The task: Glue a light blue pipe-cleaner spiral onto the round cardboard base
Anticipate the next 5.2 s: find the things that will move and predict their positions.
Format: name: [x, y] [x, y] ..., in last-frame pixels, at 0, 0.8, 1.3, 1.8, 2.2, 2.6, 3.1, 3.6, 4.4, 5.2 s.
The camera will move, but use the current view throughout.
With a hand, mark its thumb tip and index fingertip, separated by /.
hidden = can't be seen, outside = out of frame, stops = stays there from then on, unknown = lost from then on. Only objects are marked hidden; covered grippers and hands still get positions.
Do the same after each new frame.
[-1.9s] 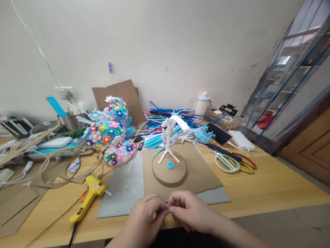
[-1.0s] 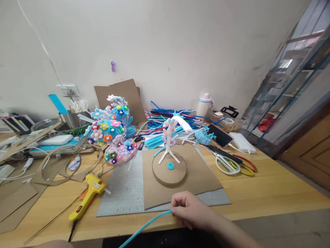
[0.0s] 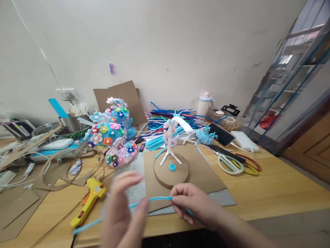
long light blue pipe-cleaner strand: [152, 199] [128, 200] [169, 211] [168, 214] [175, 218] [171, 215] [179, 220] [172, 216] [182, 206] [179, 187]
left hand: [153, 198]/[152, 181] [160, 214]/[164, 218] [160, 216]/[165, 224] [159, 218]/[164, 220] [163, 219]/[165, 225] [165, 216]/[168, 224] [166, 217]/[167, 225] [174, 209]/[170, 227] [146, 201]/[146, 207] [158, 156]/[157, 155]
right hand: [171, 200]/[172, 204] [169, 216]/[174, 218] [173, 219]/[171, 219] [172, 218]/[171, 218] [173, 217]/[174, 220] [176, 219]/[180, 221] [178, 218]/[178, 223] [177, 226]/[181, 227] [217, 209]/[221, 209] [181, 185]/[182, 192]

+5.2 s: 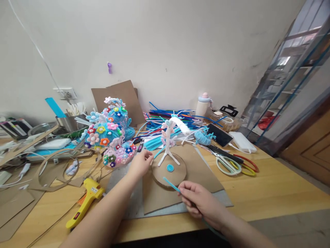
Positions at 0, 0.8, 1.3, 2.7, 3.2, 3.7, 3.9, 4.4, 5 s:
long light blue pipe-cleaner strand: [176, 189] [183, 183] [172, 185] [181, 219] [181, 216] [182, 228] [181, 234] [187, 227] [170, 203]
light blue pipe cleaner: [158, 154] [138, 159] [148, 186] [166, 215] [163, 210] [163, 204] [162, 204] [161, 207] [165, 201]
left hand: [156, 157]/[155, 156] [114, 169]/[113, 170] [151, 191]/[150, 192] [171, 215]/[166, 218] [168, 210]/[163, 213] [167, 205]/[163, 208] [167, 204]/[162, 208] [163, 209]/[161, 211] [169, 202]/[165, 205]
right hand: [178, 187]/[180, 194] [183, 184]/[181, 186] [174, 186]/[171, 189] [179, 177]/[175, 191] [173, 185]/[172, 192] [163, 222]/[162, 203] [161, 228]/[163, 206] [185, 177]/[188, 184] [172, 198]/[170, 196]

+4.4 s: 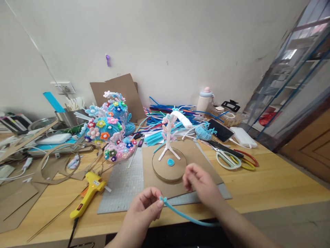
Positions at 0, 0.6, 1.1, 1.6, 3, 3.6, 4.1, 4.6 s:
long light blue pipe-cleaner strand: [187, 217] [170, 195] [168, 194] [167, 195] [169, 203] [169, 204] [178, 211] [177, 207]
light blue pipe cleaner: [161, 198] [166, 193] [164, 193] [165, 193] [163, 205] [163, 204] hidden hidden
left hand: [164, 201]/[161, 202] [169, 194]/[165, 197] [168, 194]/[163, 195] [169, 196]/[165, 196] [163, 207]/[178, 201] [162, 205]/[162, 210] stops
right hand: [186, 170]/[188, 178] [173, 190]/[170, 188] [166, 196]/[168, 205] [167, 192]/[171, 205] [171, 206]/[172, 208] [170, 205]/[172, 206] [171, 204]/[169, 206] [170, 202]/[170, 207]

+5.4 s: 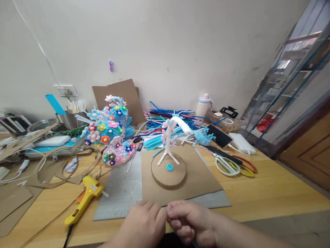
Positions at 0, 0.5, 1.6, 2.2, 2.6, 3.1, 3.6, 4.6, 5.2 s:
long light blue pipe-cleaner strand: [193, 240] [168, 225] [174, 226] [169, 223] [185, 231] [180, 222] [166, 222] [176, 226] [175, 196]
left hand: [159, 220]/[163, 225] [164, 227]/[161, 228] [163, 227]/[166, 227] [174, 216]/[166, 231] [174, 216]/[166, 227] [172, 208]/[165, 223] [170, 209]/[162, 225] [149, 224]/[145, 230] [164, 181]/[168, 183]
right hand: [169, 216]/[171, 217] [170, 223]/[174, 228] [175, 225]/[172, 230] [174, 230]/[179, 235] [173, 222]/[172, 226] [170, 209]/[170, 226] [172, 228]/[175, 231] [208, 230]/[211, 232] [174, 201]/[172, 205]

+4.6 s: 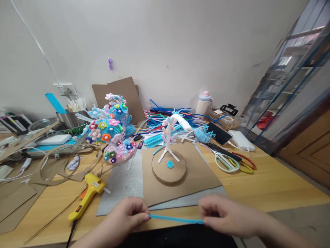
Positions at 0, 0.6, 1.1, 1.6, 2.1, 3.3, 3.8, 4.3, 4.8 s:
long light blue pipe-cleaner strand: [176, 220] [175, 191] [174, 188] [178, 186] [169, 189] [164, 196] [163, 200] [165, 188] [166, 185]
light blue pipe cleaner: [158, 150] [158, 150] [158, 150] [124, 165] [155, 207] [161, 195] [160, 200] [163, 188] [164, 186]
left hand: [150, 218]/[146, 224] [164, 178]/[168, 180] [157, 150]/[155, 148] [99, 178]/[96, 175] [153, 205]/[151, 209] [166, 196]/[161, 198] [166, 201]/[161, 202] [166, 190]/[162, 190] [168, 189]/[163, 190]
right hand: [206, 223]/[210, 225] [174, 196]/[172, 200] [174, 195]/[173, 205] [178, 192]/[177, 200] [168, 193]/[164, 191] [164, 200]/[164, 209] [163, 197]/[168, 209] [164, 184]/[169, 195] [166, 185]/[171, 197]

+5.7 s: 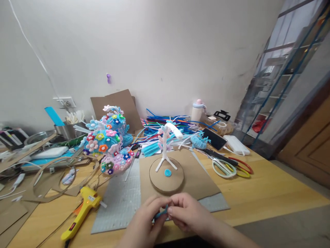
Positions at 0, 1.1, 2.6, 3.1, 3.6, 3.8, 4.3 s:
long light blue pipe-cleaner strand: [167, 209] [167, 213] [173, 212] [172, 212] [177, 217] [177, 217] [187, 239]
light blue pipe cleaner: [160, 214] [164, 214] [143, 224] [141, 224] [145, 219] [119, 236] [107, 230]
left hand: [166, 215]/[175, 202] [160, 212]/[163, 218] unknown

